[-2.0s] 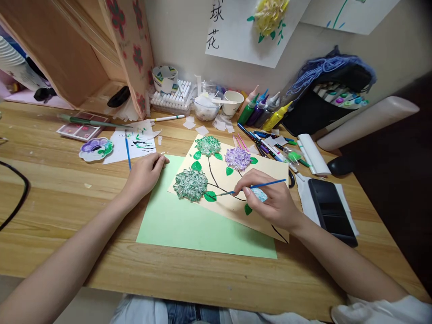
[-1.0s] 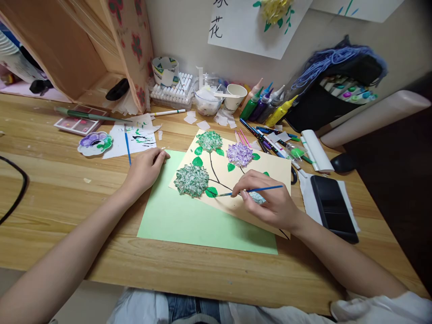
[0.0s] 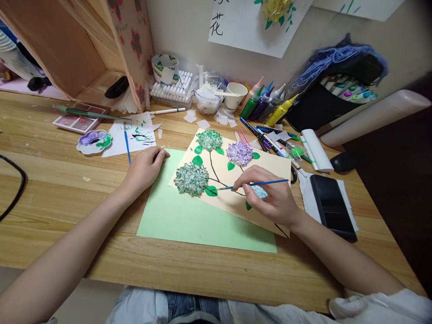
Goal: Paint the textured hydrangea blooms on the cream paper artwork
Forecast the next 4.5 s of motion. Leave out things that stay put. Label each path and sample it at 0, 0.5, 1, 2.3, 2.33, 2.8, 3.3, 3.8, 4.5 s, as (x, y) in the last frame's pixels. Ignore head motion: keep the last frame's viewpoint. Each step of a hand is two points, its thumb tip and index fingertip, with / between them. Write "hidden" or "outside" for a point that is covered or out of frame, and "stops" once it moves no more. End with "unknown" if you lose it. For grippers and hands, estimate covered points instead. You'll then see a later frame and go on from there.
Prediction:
thin blue paintbrush: (252, 184) (254, 182) (250, 183) (279, 170) (290, 165) (348, 164) (341, 183) (341, 181) (112, 134)
cream paper hydrangea artwork: (230, 179) (230, 179) (230, 179) (230, 179) (230, 179) (237, 180) (240, 180) (215, 153) (207, 153)
left hand: (165, 150)/(168, 158) (166, 150)/(168, 157) (166, 151)/(168, 157) (167, 151)/(168, 158) (167, 152)/(168, 158) (187, 146)/(183, 151) (195, 153)/(189, 153) (169, 143)/(168, 146) (69, 133)/(68, 126)
right hand: (245, 186)/(236, 191) (247, 184)/(238, 189) (243, 184)/(236, 189) (272, 169)/(259, 174) (280, 163)/(266, 169) (355, 163)/(348, 162) (349, 183)/(346, 181) (346, 181)/(337, 177) (101, 133)/(102, 141)

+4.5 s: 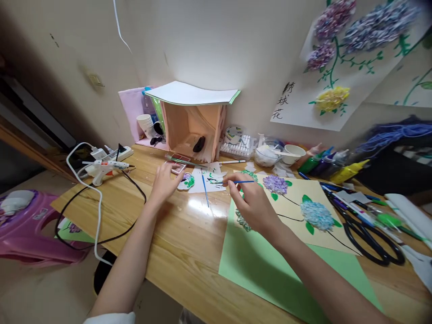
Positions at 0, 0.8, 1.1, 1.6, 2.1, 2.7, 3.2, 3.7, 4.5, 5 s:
thin blue paintbrush: (234, 183) (277, 187) (301, 194) (281, 196) (274, 198) (340, 214) (314, 218) stops
white flower-shaped paint palette: (186, 182) (184, 181) (213, 181) (239, 196) (239, 199) (226, 187) stops
left hand: (185, 173)/(180, 168) (190, 188)/(182, 169) (218, 195)/(210, 170) (241, 210)/(238, 183) (242, 212)/(239, 185) (231, 202)/(225, 175) (231, 204)/(225, 177) stops
right hand: (231, 182)/(224, 185) (271, 185)/(260, 187) (291, 191)/(276, 191) (275, 195)/(265, 198) (270, 198)/(260, 200) (339, 210)/(319, 213) (307, 213)/(295, 218) stops

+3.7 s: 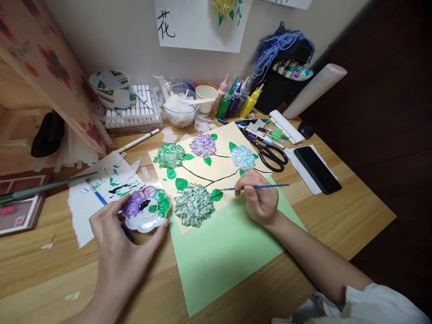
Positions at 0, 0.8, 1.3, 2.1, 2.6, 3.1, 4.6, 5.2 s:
thin blue paintbrush: (255, 187) (259, 189) (258, 189) (259, 182) (287, 182) (295, 194) (274, 197) (272, 196)
white flower-shaped paint palette: (146, 208) (146, 208) (146, 207) (147, 208) (165, 221) (193, 208) (158, 201) (159, 201)
left hand: (167, 221)/(131, 192) (168, 222)/(129, 192) (167, 222)/(129, 192) (168, 222)/(130, 190) (179, 230)/(148, 201) (206, 214)/(176, 191) (181, 208)/(132, 189) (182, 208)/(133, 188)
right hand: (245, 186)/(236, 194) (247, 188)/(238, 195) (247, 189)/(237, 197) (253, 181)/(243, 191) (287, 178)/(271, 182) (268, 200)/(253, 207) (261, 199)/(248, 202) (258, 198)/(248, 202)

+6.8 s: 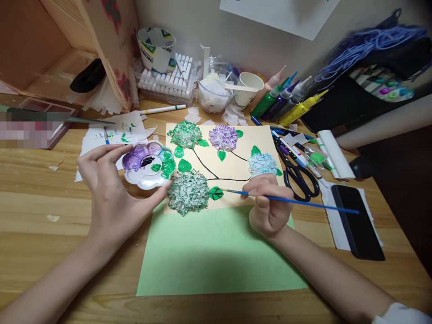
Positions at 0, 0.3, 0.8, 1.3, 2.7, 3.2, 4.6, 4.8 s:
thin blue paintbrush: (289, 201) (279, 202) (278, 201) (276, 200) (246, 194) (222, 181) (226, 153) (238, 147)
white flower-shaped paint palette: (149, 165) (150, 167) (150, 167) (150, 167) (153, 183) (152, 187) hidden (155, 186)
left hand: (167, 180)/(139, 141) (167, 182)/(140, 144) (168, 184)/(141, 145) (171, 187)/(135, 146) (171, 200)/(137, 158) (170, 206)/(134, 160) unknown
right hand: (260, 193)/(251, 195) (249, 197)/(241, 198) (247, 198)/(240, 198) (247, 197)/(239, 200) (209, 196)/(185, 210) (198, 185)/(176, 197) (208, 162)/(189, 170) (209, 158)/(193, 165)

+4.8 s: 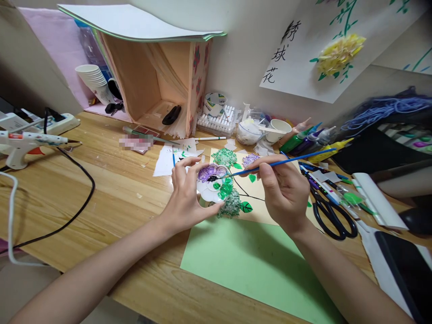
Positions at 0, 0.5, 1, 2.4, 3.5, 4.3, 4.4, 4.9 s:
thin blue paintbrush: (277, 163) (307, 159) (245, 168) (244, 169) (245, 169) (246, 169) (250, 167) (244, 168)
white flower-shaped paint palette: (214, 183) (202, 170) (193, 163) stops
left hand: (221, 201)/(212, 164) (212, 186)/(198, 155) (205, 177)/(187, 151) stops
right hand: (259, 167)/(248, 170) (284, 158)/(267, 163) (240, 170)/(235, 173) (238, 171)/(233, 174) (238, 171)/(233, 175) (241, 170)/(238, 177) (243, 169)/(238, 174) (238, 170)/(233, 173)

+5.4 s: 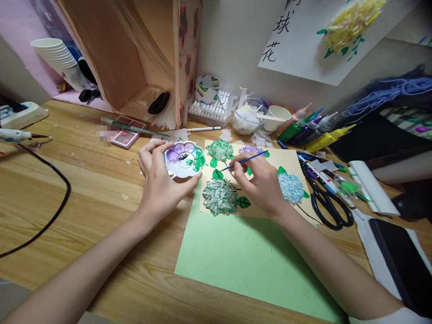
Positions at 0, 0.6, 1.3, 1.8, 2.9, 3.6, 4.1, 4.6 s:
thin blue paintbrush: (244, 161) (250, 156) (247, 158) (246, 161) (251, 158) stops
right hand: (236, 164)/(232, 168) (243, 159)/(236, 166) (242, 160)/(236, 166) (237, 164)/(231, 171) (243, 160)/(238, 169) (244, 157)/(238, 162) (246, 157)/(240, 162) (242, 158)/(236, 166)

